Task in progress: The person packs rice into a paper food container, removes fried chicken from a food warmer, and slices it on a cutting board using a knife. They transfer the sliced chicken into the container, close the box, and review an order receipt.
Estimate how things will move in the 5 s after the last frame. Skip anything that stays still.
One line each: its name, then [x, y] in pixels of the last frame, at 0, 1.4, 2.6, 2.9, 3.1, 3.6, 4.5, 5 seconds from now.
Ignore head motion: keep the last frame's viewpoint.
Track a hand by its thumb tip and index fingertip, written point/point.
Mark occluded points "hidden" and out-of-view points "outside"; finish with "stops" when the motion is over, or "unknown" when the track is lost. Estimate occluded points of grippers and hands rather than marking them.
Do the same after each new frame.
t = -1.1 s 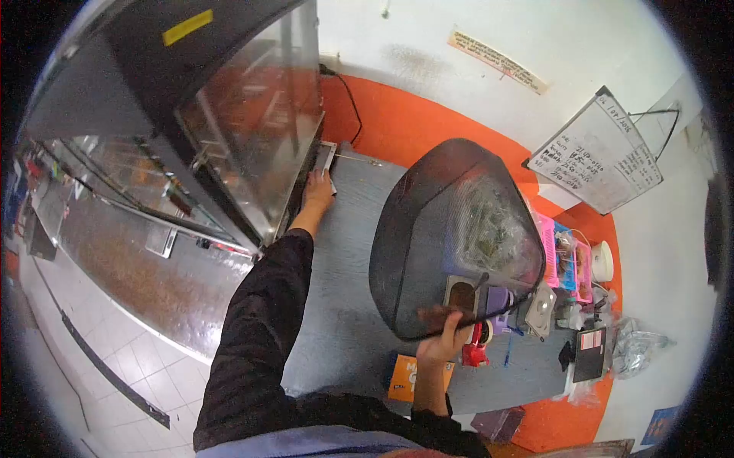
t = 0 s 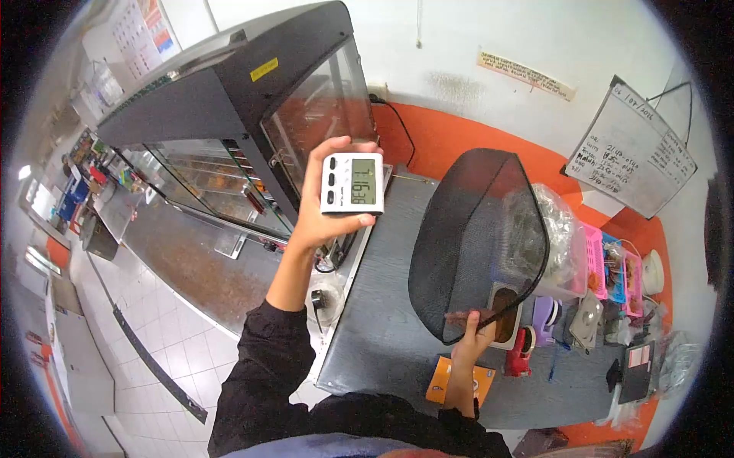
black mesh food cover: [477, 244] [516, 259] [519, 266] [518, 268] [516, 269] [477, 266] [427, 250] [449, 187]
white digital timer: [352, 183] [325, 43] hidden hidden hidden hidden [291, 71] [291, 71]
left hand: [378, 223]/[348, 138] [345, 41]/[308, 20] [305, 80]/[306, 48] [314, 75]/[314, 40] [308, 77]/[318, 41] [314, 87]/[331, 37] [340, 226]/[366, 183] [307, 278]/[287, 237]
right hand: [476, 312]/[477, 312] [509, 312]/[507, 311] [514, 315]/[510, 316] [516, 321]/[511, 321] [513, 320]/[508, 320] [476, 327]/[473, 327] [432, 305]/[423, 303] [519, 174]/[513, 159]

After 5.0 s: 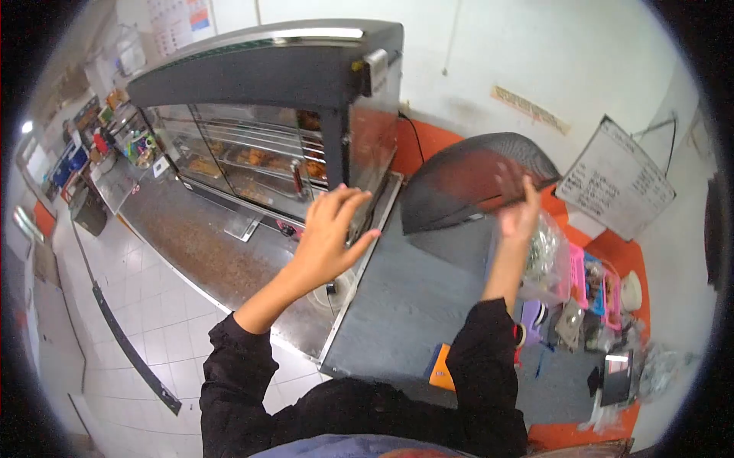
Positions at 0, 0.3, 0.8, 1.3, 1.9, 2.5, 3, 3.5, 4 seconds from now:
black mesh food cover: [476, 183] [555, 90] outside [309, 2] [314, 4] outside [296, 4] [298, 5] [286, 0]
left hand: [374, 234]/[366, 196] [366, 230]/[366, 200] [335, 243]/[337, 219] [314, 265]/[318, 245] [349, 328]/[351, 319] [347, 328]/[349, 320] [354, 338]/[355, 334] [356, 340]/[357, 335] [360, 338]/[358, 334]
right hand: [528, 177]/[524, 167] [672, 154]/[659, 122] [523, 14]/outside [426, 19]/[410, 19] [418, 40]/[405, 52] [407, 5]/[395, 24] [399, 15]/[392, 36] [403, 27]/[392, 39] [385, 15]/[383, 20]

